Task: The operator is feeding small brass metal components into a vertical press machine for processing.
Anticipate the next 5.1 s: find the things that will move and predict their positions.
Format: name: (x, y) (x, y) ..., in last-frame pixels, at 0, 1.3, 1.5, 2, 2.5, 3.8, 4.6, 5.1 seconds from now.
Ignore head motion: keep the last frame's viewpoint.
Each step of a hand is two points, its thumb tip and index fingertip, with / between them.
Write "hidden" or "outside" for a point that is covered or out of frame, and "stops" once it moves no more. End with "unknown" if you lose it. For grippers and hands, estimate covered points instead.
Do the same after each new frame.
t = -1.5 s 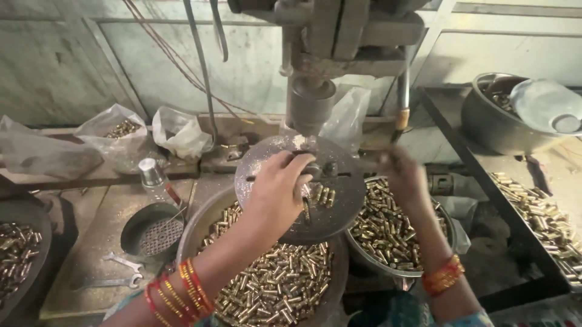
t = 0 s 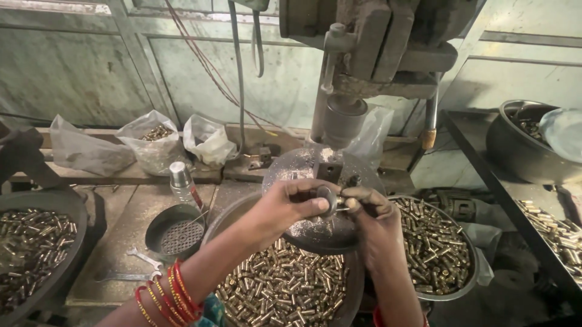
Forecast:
round steel holding jig: (325, 200) (326, 194) (331, 194) (328, 185) (331, 187) (322, 195) (324, 207) (323, 192)
left hand: (327, 206)/(338, 192) (317, 190)/(315, 139) (321, 190)/(311, 146) (328, 188)/(337, 172) (338, 192)/(341, 177) (322, 195)/(336, 185) (323, 203)/(332, 201) (323, 197)/(327, 179)
right hand: (348, 200)/(345, 192) (407, 108)/(420, 93) (401, 101)/(410, 83) (404, 209)/(398, 197) (393, 219)/(391, 215) (350, 196)/(348, 186) (352, 210)/(348, 198) (351, 205)/(349, 188)

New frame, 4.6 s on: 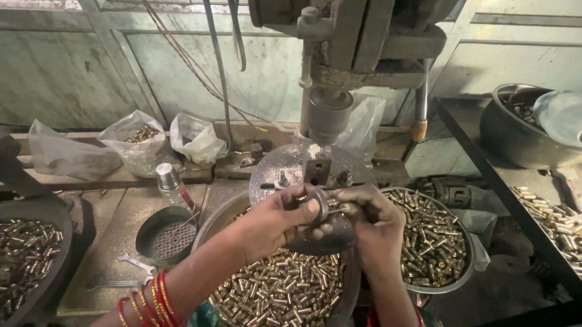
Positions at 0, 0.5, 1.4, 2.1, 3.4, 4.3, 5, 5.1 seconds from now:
round steel holding jig: (317, 205) (316, 188) (319, 185) (323, 182) (317, 186) stops
steel press lever with brown tip: (421, 107) (421, 107) hidden (428, 104) hidden hidden (433, 105) (433, 105)
left hand: (315, 204)/(324, 200) (314, 196)/(317, 177) (305, 188)/(302, 138) (314, 185)/(291, 134) (239, 271)/(227, 233) outside/(251, 229) (298, 214)/(297, 174) (300, 212)/(300, 172)
right hand: (345, 209)/(341, 197) (345, 203)/(341, 186) (400, 100)/(421, 76) (410, 135)/(422, 113) (390, 282)/(397, 263) unknown

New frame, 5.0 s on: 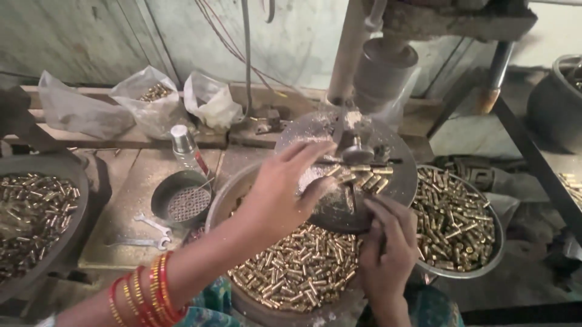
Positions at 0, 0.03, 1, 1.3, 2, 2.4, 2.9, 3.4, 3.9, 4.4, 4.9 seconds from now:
round steel holding jig: (357, 155) (357, 155) (349, 174) (338, 167) (335, 170) (357, 178) (360, 198) (357, 192) (354, 160) (349, 154) (358, 153)
steel press lever with brown tip: (497, 74) (497, 74) (497, 74) (497, 74) (497, 74) (497, 74) (497, 74) (497, 74) (497, 74) (480, 65) (487, 69)
small brass component: hidden hidden hidden hidden hidden (431, 184) (387, 195) (375, 185) (369, 174) hidden hidden
left hand: (329, 183)/(330, 142) (331, 181)/(333, 141) (356, 182)/(356, 163) (345, 174)/(341, 155) (341, 174)/(342, 158) (357, 180)/(365, 168) (359, 206)/(367, 193) (356, 194)/(355, 182) (348, 165)/(356, 148) (340, 158)/(326, 103) (344, 162)/(339, 109)
right hand: (377, 217)/(373, 201) (377, 217)/(372, 202) (399, 225)/(400, 210) (418, 225)/(420, 208) (426, 201)/(427, 196) (438, 190)/(444, 177) (398, 194)/(400, 184) (378, 190)/(379, 174) (381, 192)/(376, 180) (461, 78)/(492, 40) (449, 56)/(446, 47)

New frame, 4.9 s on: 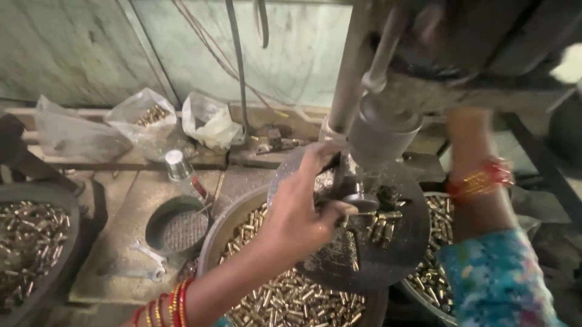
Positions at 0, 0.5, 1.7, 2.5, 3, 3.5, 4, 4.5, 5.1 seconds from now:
round steel holding jig: (359, 202) (359, 195) (330, 212) (341, 217) (342, 218) (369, 226) (371, 229) (376, 231) (355, 203)
steel press lever with brown tip: (509, 106) (521, 112) stops
small brass component: hidden hidden hidden hidden hidden (421, 221) (396, 223) (400, 221) (379, 214)
left hand: (344, 203)/(337, 145) (351, 203)/(364, 182) (340, 222)/(334, 194) (350, 229)/(349, 204) (349, 229)/(349, 203) (372, 238)/(379, 214) (370, 240)/(377, 221) (376, 237)/(382, 225) (353, 213)/(352, 191)
right hand: (460, 72)/(456, 62) (441, 185)/(437, 177) (561, 197)/(573, 180) (581, 222)/outside (520, 218)/(526, 203) (432, 228)/(429, 215) (407, 227)/(406, 212) (412, 222)/(412, 213) (398, 229)/(392, 212)

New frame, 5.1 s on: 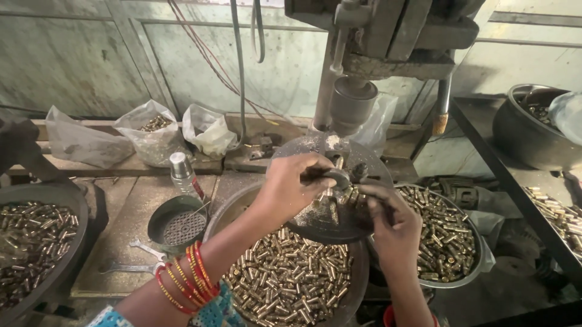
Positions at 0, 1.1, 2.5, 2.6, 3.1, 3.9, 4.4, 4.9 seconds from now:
round steel holding jig: (335, 178) (337, 172) (336, 176) (333, 181) (311, 181) (331, 186) (334, 197) (325, 176)
left hand: (333, 185)/(332, 169) (333, 174)/(317, 123) (341, 183)/(345, 171) (339, 188)/(342, 177) (311, 188)/(311, 166) (328, 187)/(343, 180) (336, 205)/(342, 188) (321, 183)/(330, 164)
right hand: (369, 199)/(364, 186) (424, 89)/(429, 67) (391, 209)/(390, 207) (388, 209)/(388, 207) (399, 192)/(402, 188) (363, 188)/(369, 178) (362, 186)/(351, 190) (354, 186)/(353, 174)

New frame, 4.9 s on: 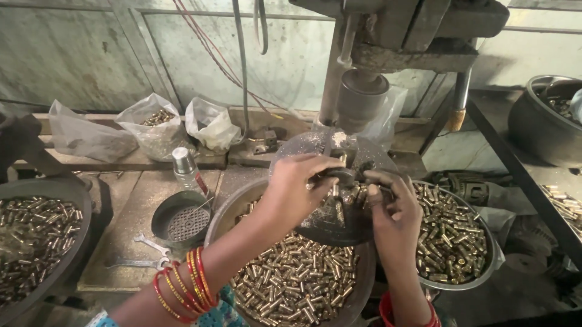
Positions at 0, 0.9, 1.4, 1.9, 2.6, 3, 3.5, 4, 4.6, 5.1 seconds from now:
steel press lever with brown tip: (460, 97) (460, 97) (437, 89) (434, 91) (463, 97) stops
left hand: (335, 182)/(344, 161) (339, 172)/(324, 126) (339, 172)/(326, 126) (334, 173)/(319, 132) (352, 179)/(354, 161) (340, 182)/(342, 167) (341, 185)/(354, 171) (336, 177)/(348, 189) (340, 180)/(344, 162) (329, 171)/(315, 122)
right hand: (369, 185)/(368, 173) (402, 173)/(414, 157) (434, 84)/(432, 72) (431, 77)/(428, 62) (391, 202)/(390, 200) (406, 202)/(407, 193) (372, 189)/(371, 179) (375, 187)/(373, 173) (371, 194)/(373, 173) (435, 127)/(474, 102)

